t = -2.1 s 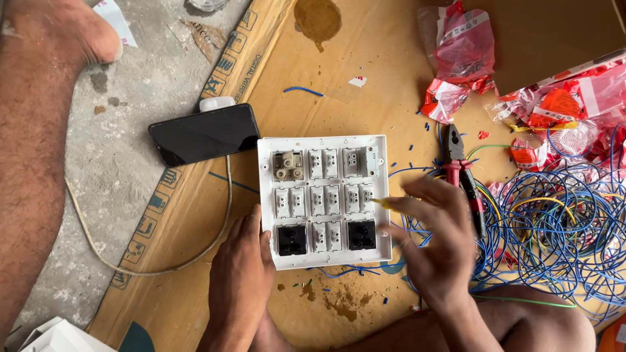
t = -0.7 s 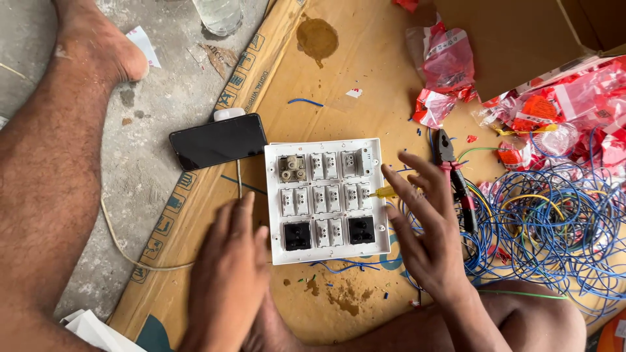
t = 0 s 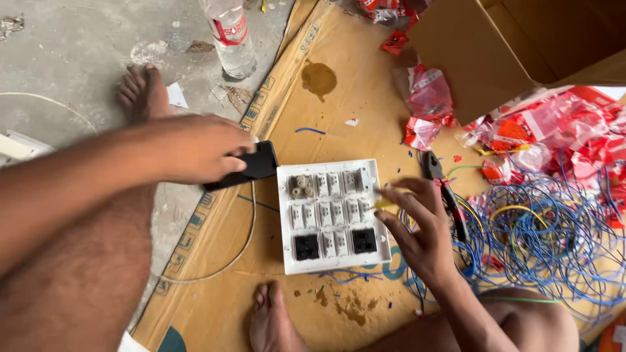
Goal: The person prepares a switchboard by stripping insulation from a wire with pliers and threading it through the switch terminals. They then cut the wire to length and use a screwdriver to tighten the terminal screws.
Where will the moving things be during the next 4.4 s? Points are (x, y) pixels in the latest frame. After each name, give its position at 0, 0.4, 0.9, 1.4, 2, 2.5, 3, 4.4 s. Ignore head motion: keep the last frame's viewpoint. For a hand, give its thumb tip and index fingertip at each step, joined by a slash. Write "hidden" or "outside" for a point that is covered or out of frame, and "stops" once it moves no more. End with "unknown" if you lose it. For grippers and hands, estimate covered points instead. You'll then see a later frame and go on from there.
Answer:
yellow screwdriver: (382, 204) (369, 211) (369, 212) (365, 208) (362, 211) (356, 214) (346, 210) (355, 214)
black smartphone: (241, 166) (219, 163) stops
left hand: (242, 173)/(251, 156) (273, 215)/(287, 173) (278, 212)/(284, 175) (278, 213)/(284, 174) (278, 212)/(284, 170) (277, 212)/(282, 172) (279, 211)/(284, 171) (281, 211)/(287, 168)
right hand: (386, 212)/(384, 189) (380, 219)/(377, 197) (373, 225)/(370, 198) (374, 217)/(371, 196) (370, 216)/(369, 197) (360, 219)/(362, 202) (354, 220)/(346, 198) (368, 227)/(365, 208)

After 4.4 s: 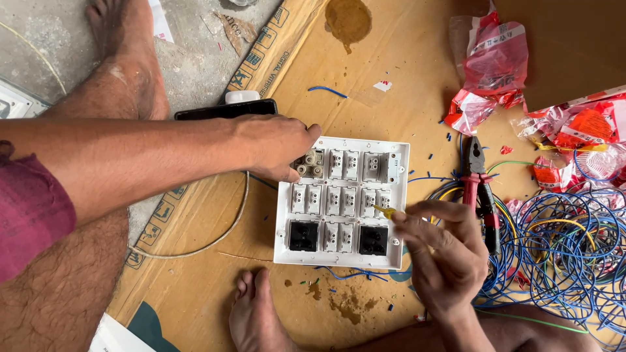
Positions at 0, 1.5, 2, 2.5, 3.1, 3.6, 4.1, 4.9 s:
yellow screwdriver: (390, 212) (388, 211) (405, 210) (378, 206) (354, 207) (356, 210) (362, 209) (364, 209)
right hand: (402, 231)/(406, 209) (400, 225)/(408, 200) (397, 221)/(415, 195) (379, 215)/(387, 192) (357, 227)/(355, 207) (368, 222)/(357, 204) (374, 228)/(372, 204) (377, 222)/(371, 197)

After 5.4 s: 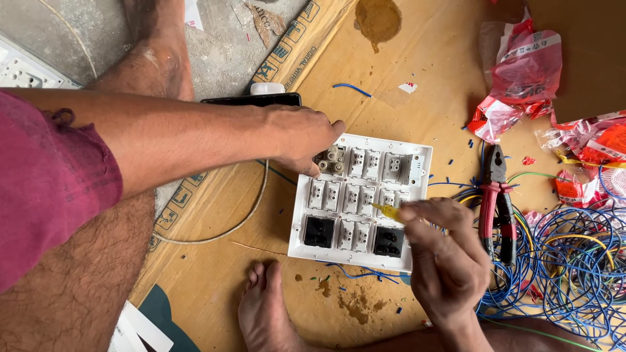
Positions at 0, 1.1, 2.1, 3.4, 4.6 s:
yellow screwdriver: (390, 211) (393, 208) (380, 202) (369, 205) (375, 204)
right hand: (403, 229)/(407, 205) (396, 224)/(405, 196) (389, 211)/(393, 195) (373, 231)/(378, 199) (383, 227)/(383, 197)

